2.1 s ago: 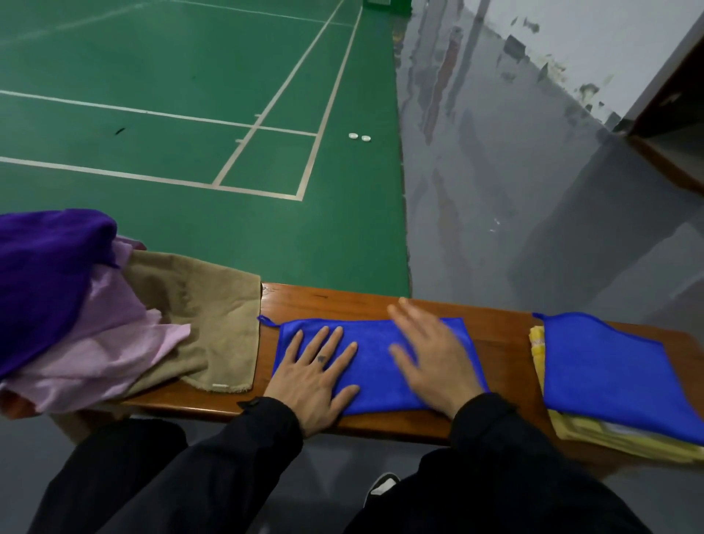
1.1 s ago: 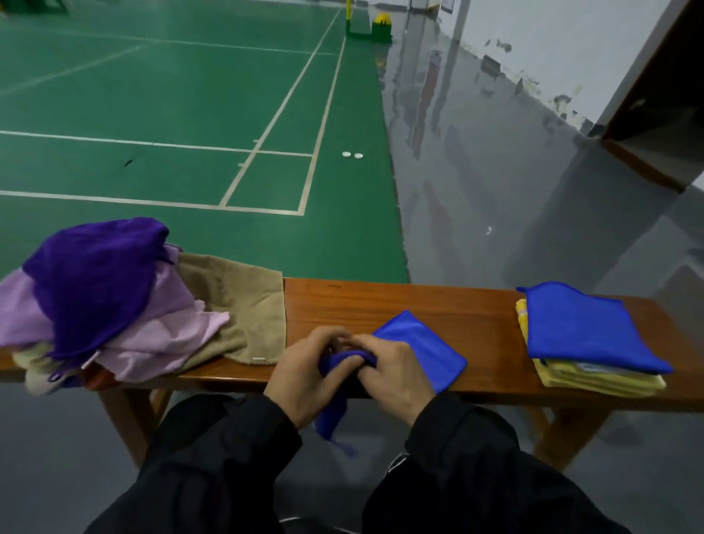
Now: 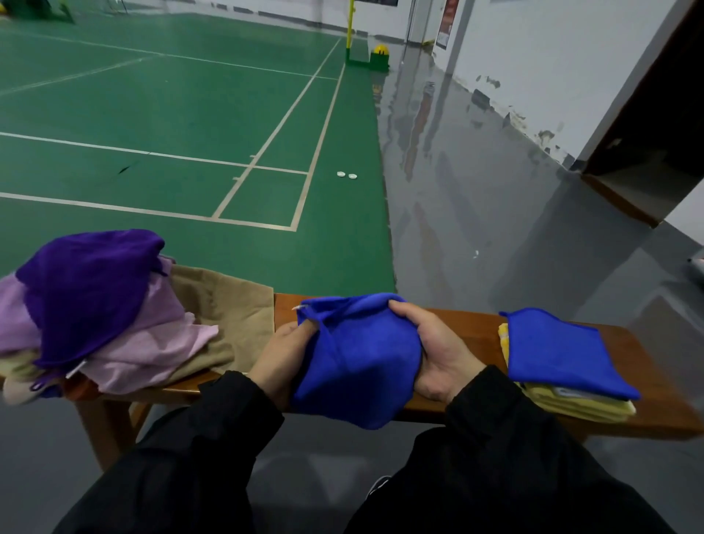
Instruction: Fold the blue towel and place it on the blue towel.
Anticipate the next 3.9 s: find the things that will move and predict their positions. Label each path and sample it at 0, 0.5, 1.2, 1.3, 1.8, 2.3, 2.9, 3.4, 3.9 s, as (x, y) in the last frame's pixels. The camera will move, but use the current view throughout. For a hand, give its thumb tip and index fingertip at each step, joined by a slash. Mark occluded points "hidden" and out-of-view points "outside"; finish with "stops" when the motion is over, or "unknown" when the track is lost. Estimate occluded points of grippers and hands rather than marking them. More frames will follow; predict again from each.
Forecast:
blue towel: (357, 358) (359, 354) (359, 362) (359, 364) (357, 319) (354, 307) (436, 339) (591, 337) (585, 337)
left hand: (327, 314)/(339, 325) (332, 283)/(340, 289) (321, 433)/(330, 424) (317, 429)/(331, 422) (327, 307)/(327, 314) (324, 314)/(308, 314) (407, 331)/(381, 289) (566, 335)/(539, 303) (537, 324)/(536, 330)
right hand: (386, 305)/(363, 313) (394, 284)/(385, 281) (401, 414)/(394, 414) (401, 410)/(396, 415) (385, 303)/(386, 307) (380, 307)/(390, 295) (442, 333)/(461, 314) (617, 333)/(636, 318) (560, 336)/(557, 341)

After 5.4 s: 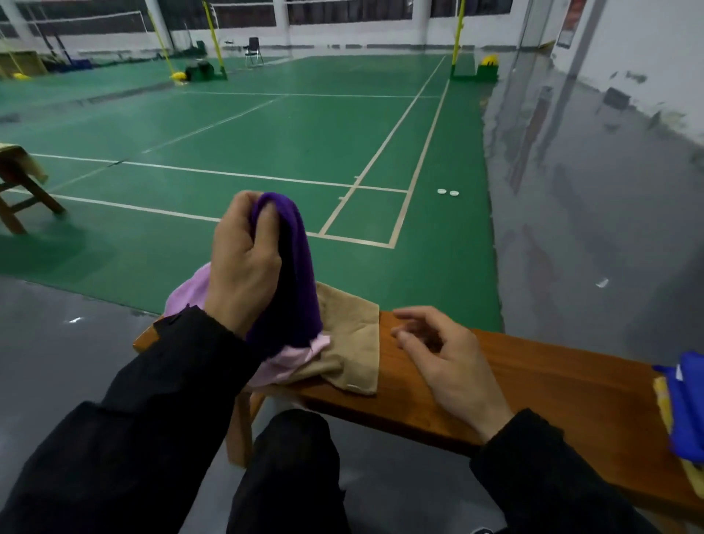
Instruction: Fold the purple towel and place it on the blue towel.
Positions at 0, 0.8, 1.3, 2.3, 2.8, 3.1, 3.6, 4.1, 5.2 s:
dark purple towel: (286, 281) (468, 349) (505, 247) (475, 385) (459, 388) (457, 388) (463, 385) (460, 380) (466, 385)
left hand: (271, 205)/(281, 214) (439, 299)/(451, 290) (428, 192)/(443, 181) (402, 347)/(408, 348) (395, 330)/(396, 331) (394, 333)/(392, 315) (447, 359)/(438, 328) (448, 357)/(435, 327) (454, 394)/(461, 343)
right hand: (399, 331)/(395, 314) (604, 315)/(584, 311) outside/(694, 198) (558, 342)/(553, 342) (527, 335)/(524, 334) (527, 336)/(526, 329) (543, 339)/(537, 323) (481, 355)/(488, 331) (481, 383)/(474, 355)

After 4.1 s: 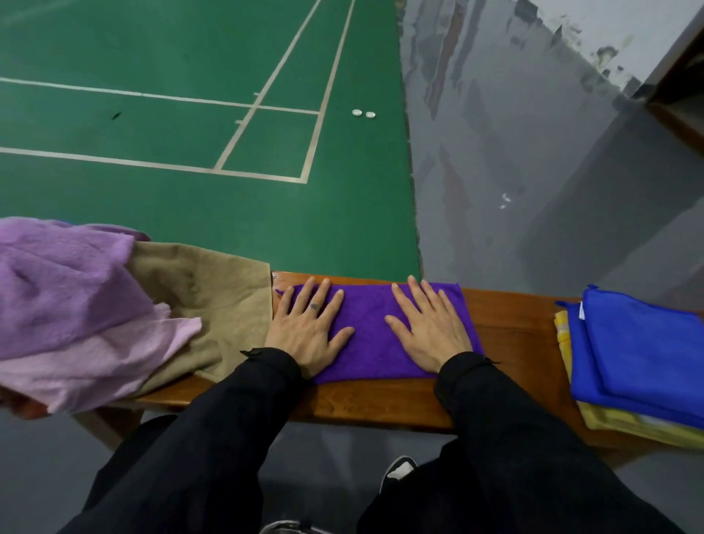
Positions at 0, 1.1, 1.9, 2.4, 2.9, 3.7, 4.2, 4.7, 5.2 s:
dark purple towel: (374, 333) (379, 373) (429, 381) (422, 202) (379, 381) (377, 323) (375, 328) (378, 343) (380, 336)
left hand: (352, 325)/(338, 288) (350, 388)/(358, 319) (379, 331)/(385, 311) (356, 142)/(381, 137) (341, 439)/(341, 431) (347, 283)/(338, 284) (350, 285)/(345, 293) (342, 298)/(344, 298) (345, 287)/(342, 293)
right hand: (390, 315)/(398, 283) (381, 373)/(371, 338) (475, 274)/(450, 278) (549, 148)/(542, 135) (431, 429)/(431, 438) (415, 286)/(419, 286) (412, 290)/(414, 291) (409, 304)/(412, 298) (414, 290)/(415, 295)

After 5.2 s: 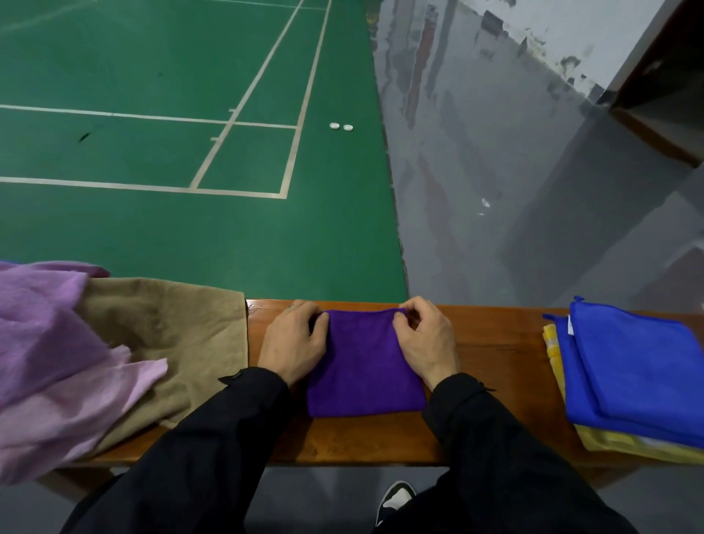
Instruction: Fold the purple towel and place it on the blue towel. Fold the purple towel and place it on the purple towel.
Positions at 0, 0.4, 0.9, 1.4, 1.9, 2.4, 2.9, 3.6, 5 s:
dark purple towel: (364, 363) (362, 362) (358, 357) (362, 356) (359, 352) (359, 356) (395, 422) outside hidden
light purple towel: (42, 330) (42, 330) (42, 330) (42, 330) (42, 330) (42, 330) (42, 330) hidden outside
left hand: (324, 312)/(322, 319) (321, 321)/(318, 300) (308, 312)/(323, 317) (346, 332)/(337, 306) (339, 322)/(321, 292) (357, 377)/(346, 340) (407, 414)/(377, 372) outside/(628, 258) outside
right hand: (398, 311)/(398, 316) (399, 310)/(401, 297) (391, 326)/(385, 311) (398, 306)/(401, 312) (393, 302)/(405, 292) (388, 361)/(387, 338) (418, 425)/(423, 375) outside (213, 418)/(205, 416)

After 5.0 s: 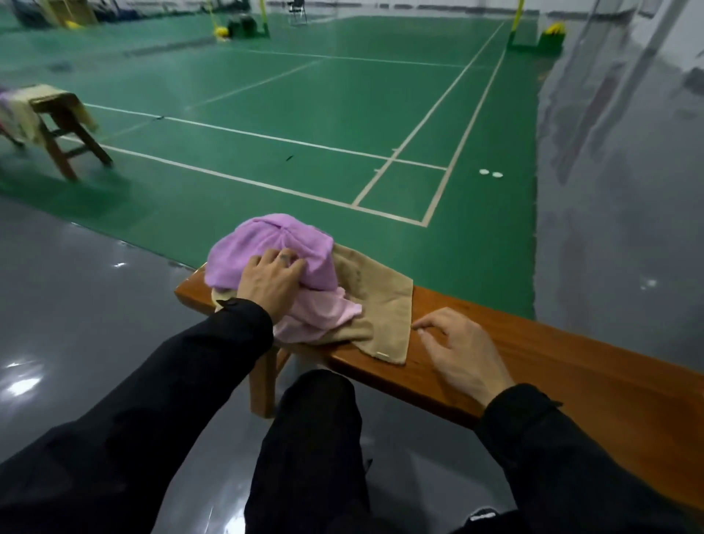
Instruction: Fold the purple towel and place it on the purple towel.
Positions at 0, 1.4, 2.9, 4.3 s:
light purple towel: (272, 251) (598, 255) (529, 324) (606, 277)
left hand: (295, 287)/(299, 266) (550, 166)/(589, 175) (589, 217)/(618, 223) (525, 125)/(532, 136)
right hand: (419, 331)/(412, 329) outside (617, 299)/(553, 294) outside

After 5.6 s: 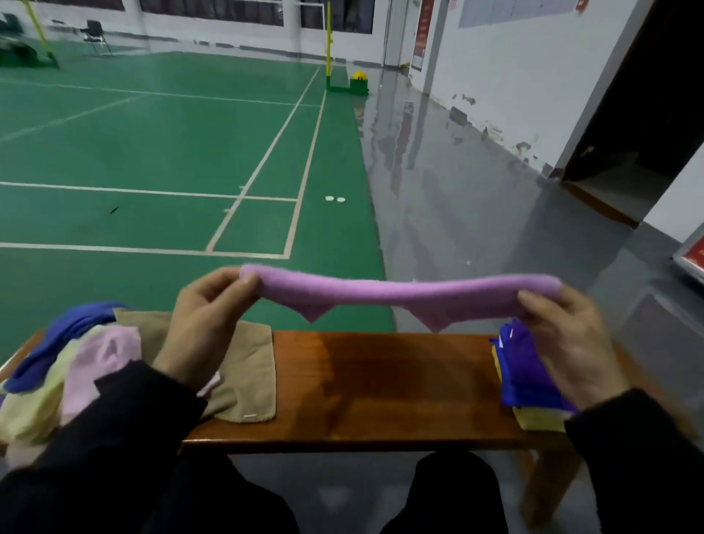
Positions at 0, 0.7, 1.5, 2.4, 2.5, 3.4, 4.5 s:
light purple towel: (396, 295) (374, 386) (369, 368) (373, 384) (373, 383) (377, 386) (383, 381)
left hand: (259, 280)/(269, 280) (294, 371)/(296, 380) (305, 327)/(293, 319) (361, 375)/(351, 345) (361, 375)/(351, 344) (309, 387)/(280, 381) (316, 369)/(297, 356)
right hand: (518, 301)/(509, 287) (463, 372)/(461, 369) (430, 334)/(453, 322) (369, 370)/(370, 345) (373, 366)/(376, 342) (411, 405)/(412, 377) (398, 397)/(401, 370)

